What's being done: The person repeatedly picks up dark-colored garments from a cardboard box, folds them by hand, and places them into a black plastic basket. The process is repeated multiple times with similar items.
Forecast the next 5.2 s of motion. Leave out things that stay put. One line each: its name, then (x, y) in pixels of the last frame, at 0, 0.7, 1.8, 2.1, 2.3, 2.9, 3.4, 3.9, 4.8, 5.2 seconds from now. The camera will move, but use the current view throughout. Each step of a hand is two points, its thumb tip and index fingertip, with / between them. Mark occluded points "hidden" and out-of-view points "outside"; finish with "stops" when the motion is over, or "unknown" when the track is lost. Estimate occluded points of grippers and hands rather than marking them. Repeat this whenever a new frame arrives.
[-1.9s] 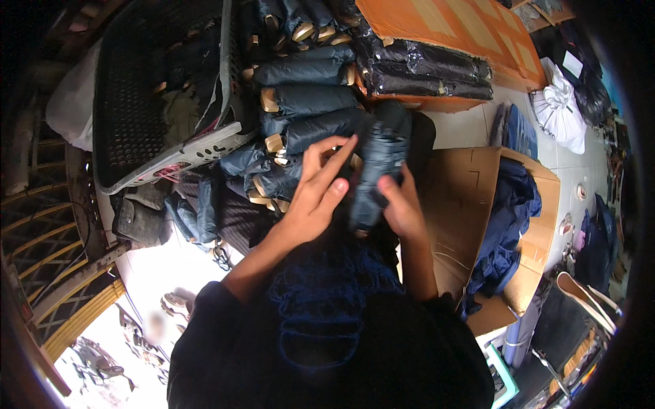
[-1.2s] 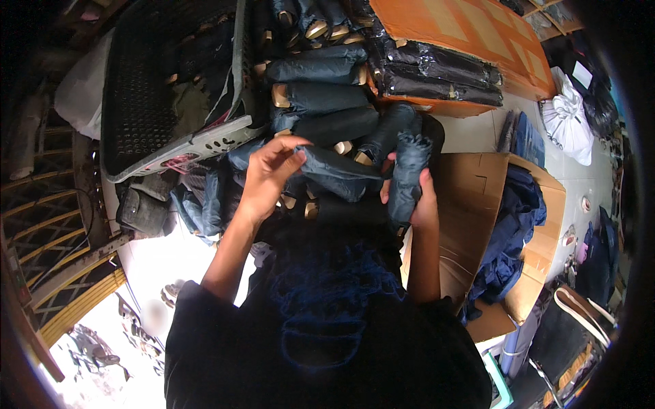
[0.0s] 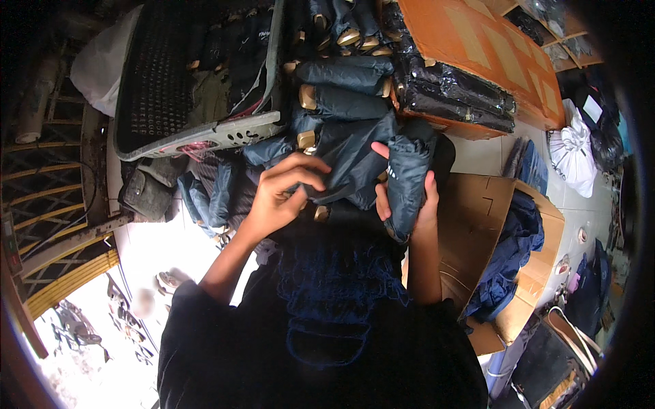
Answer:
folded dark blue umbrella: (406, 187) (350, 231) (413, 204) (399, 210) (404, 215) (391, 192) (389, 189) (388, 195) (364, 194) (355, 200)
blue-grey umbrella sleeve: (350, 158) (351, 163) (366, 129) (345, 124) (351, 126) (340, 122) (362, 127) (367, 130) (312, 132) (312, 115)
left hand: (302, 189)/(318, 185) (342, 161)/(340, 151) (372, 164)/(366, 134) (366, 174)/(361, 156) (363, 168)/(360, 160) (360, 160)/(359, 153) (355, 170)/(367, 162) (351, 189)/(362, 183) (337, 165)/(346, 140) (334, 164)/(361, 154)
right hand: (441, 173)/(377, 149) (349, 259)/(350, 190) (446, 207)/(389, 158) (424, 223)/(377, 166) (424, 226)/(380, 177) (379, 223)/(396, 171) (374, 209)/(397, 159) (374, 193)/(398, 165) (345, 204)/(379, 168) (332, 204)/(370, 155)

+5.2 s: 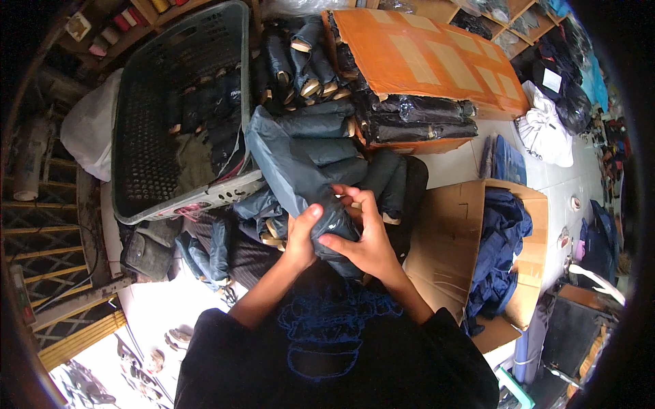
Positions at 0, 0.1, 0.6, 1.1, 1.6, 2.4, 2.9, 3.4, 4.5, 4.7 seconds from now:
folded dark blue umbrella: (338, 235) (338, 239) (327, 238) (327, 222) (322, 220) (321, 216) (305, 210) (314, 196) (307, 194) (324, 188)
blue-grey umbrella sleeve: (289, 169) (287, 172) (285, 166) (291, 158) (268, 176) (300, 167) (281, 166) (300, 166) (298, 179) (320, 178)
left hand: (313, 208)/(336, 194) (317, 219)/(337, 202) (303, 212)/(333, 195) (316, 208)/(303, 163) (329, 225)/(336, 200) (331, 214)/(343, 202) (305, 203)/(312, 180) (327, 222)/(340, 195) (343, 219)/(340, 197) (348, 226)/(294, 185)
right hand: (318, 243)/(344, 194) (321, 246)/(337, 197) (337, 236)/(325, 214) (334, 230)/(343, 189) (321, 246)/(344, 201) (323, 236)/(330, 194) (321, 240)/(311, 230) (333, 227)/(320, 217) (329, 212)/(336, 204) (344, 200)/(337, 189)

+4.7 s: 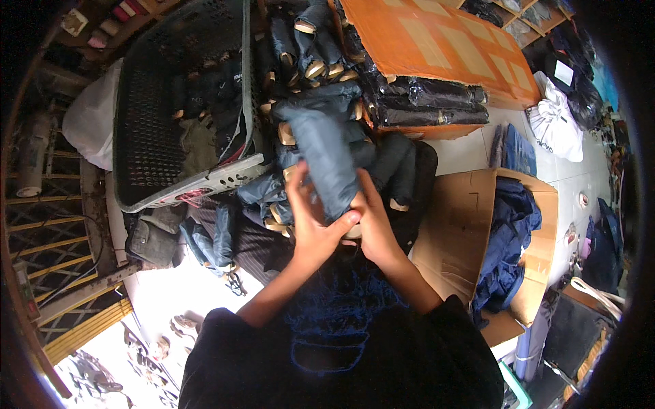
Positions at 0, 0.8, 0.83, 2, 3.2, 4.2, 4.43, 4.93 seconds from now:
folded dark blue umbrella: (330, 172) (353, 164) (353, 164) (344, 155) (339, 160) (337, 159) (338, 157) (340, 147)
blue-grey umbrella sleeve: (325, 162) (352, 154) (353, 154) (343, 149) (337, 152) (334, 149) (335, 147) (337, 141)
left hand: (354, 213)/(298, 169) (344, 200)/(342, 193) (345, 201)/(344, 194) (337, 184)/(333, 174) (338, 189)/(332, 182) (330, 183)/(330, 170) (328, 176)/(328, 166) (339, 195)/(329, 177)
right hand: (350, 185)/(344, 173) (352, 193)/(353, 177) (352, 192)/(355, 175) (337, 195)/(365, 161) (343, 194)/(353, 162) (342, 188)/(349, 159) (340, 185)/(351, 155) (355, 172)/(348, 157)

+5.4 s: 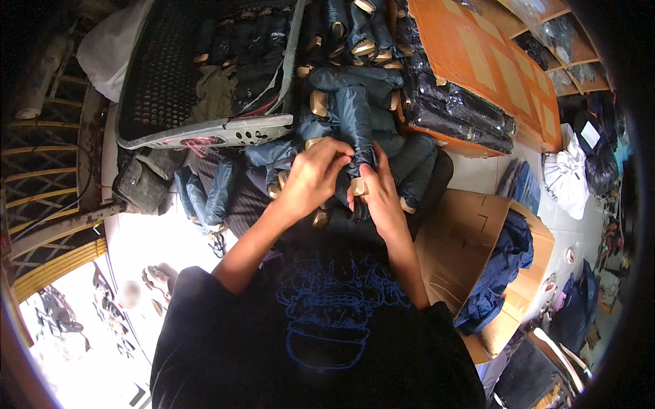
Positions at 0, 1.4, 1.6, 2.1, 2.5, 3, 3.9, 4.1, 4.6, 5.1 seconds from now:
folded dark blue umbrella: (356, 133) (357, 131) (354, 131) (348, 141) (298, 165) (232, 176) hidden hidden hidden hidden
blue-grey umbrella sleeve: (355, 124) (356, 124) (353, 123) (346, 135) (296, 160) (233, 172) hidden hidden hidden hidden
sleeved umbrella with gold handle: hidden hidden hidden hidden hidden hidden (360, 208) (371, 208) (302, 202) (260, 200)
left hand: (346, 160)/(348, 151) (346, 172)/(342, 164) (346, 167)/(343, 158) (337, 163)/(321, 135) (321, 188)/(302, 163) (243, 197)/(218, 177) (305, 209)/(311, 168) (306, 208)/(304, 174) (212, 206)/(202, 209) (233, 217)/(219, 187)
right hand: (363, 165)/(368, 143) (363, 157)/(365, 140) (360, 160)/(363, 141) (381, 181)/(359, 149) (341, 188)/(331, 170) (322, 206)/(325, 164) (352, 228)/(376, 183) (363, 226)/(377, 191) (293, 209)/(284, 172) (256, 217)/(265, 183)

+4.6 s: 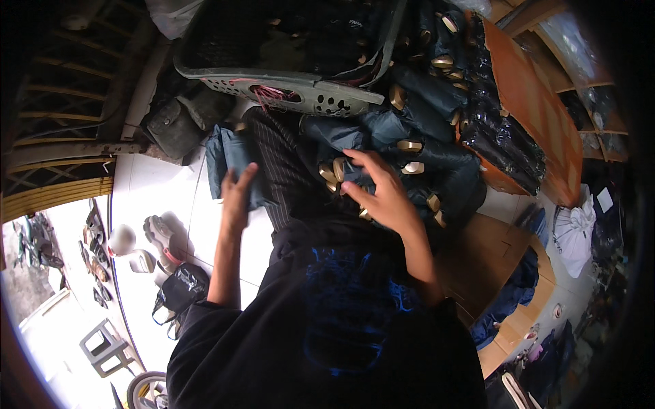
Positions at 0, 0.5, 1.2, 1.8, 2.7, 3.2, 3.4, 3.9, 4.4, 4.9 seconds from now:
sleeved umbrella with gold handle: (358, 184) (316, 171) hidden hidden hidden hidden hidden hidden hidden hidden
sleeved umbrella with gold handle: (333, 133) (333, 133) (333, 133) (327, 129) (274, 121) stops
sleeved umbrella with gold handle: hidden hidden (405, 191) (420, 192) (323, 201) (237, 142) (237, 153) stops
sleeved umbrella with gold handle: hidden hidden (392, 224) (392, 224) hidden hidden hidden (389, 219) (383, 225) (388, 244)
left hand: (252, 166)/(234, 169) (282, 181)/(270, 148) (312, 174)/(315, 152) (329, 191)/(337, 165) (274, 204)/(260, 180) (218, 203)/(204, 203) (204, 198)/(194, 195) (359, 160)/(342, 130) (366, 150)/(344, 119) (370, 158)/(347, 122)
right hand: (346, 189)/(348, 150) (308, 186)/(324, 156) (413, 200)/(434, 193) (434, 217)/(446, 199) (339, 232)/(328, 200) (231, 186)/(229, 170) (307, 204)/(305, 178) (392, 241)/(401, 203) (386, 247)/(398, 217) (422, 221)/(436, 211)

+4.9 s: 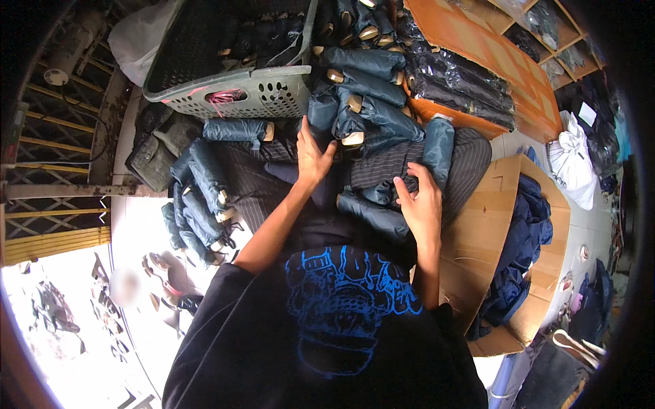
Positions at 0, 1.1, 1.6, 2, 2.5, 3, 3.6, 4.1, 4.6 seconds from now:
sleeved umbrella with gold handle: (372, 215) (375, 204) (314, 142) (297, 151) stops
sleeved umbrella with gold handle: (437, 151) (429, 143) (432, 135) (436, 137) (431, 136) (428, 118) (435, 124) stops
dark plastic basket: (233, 49) (233, 49) (233, 49) (233, 49) (233, 49) (233, 49) (240, 38) (242, 43) (245, 43)
left hand: (334, 144)/(303, 117) (366, 223)/(366, 178) (334, 150)/(337, 106) (321, 3)/outside unknown
right hand: (398, 180)/(410, 167) (430, 169)/(444, 152) (437, 155)/(453, 138) (431, 151)/(450, 134) (431, 148)/(449, 131) (428, 117)/(437, 102) (291, 61)/(297, 60) (299, 58)/(293, 55) (270, 38)/(270, 34)

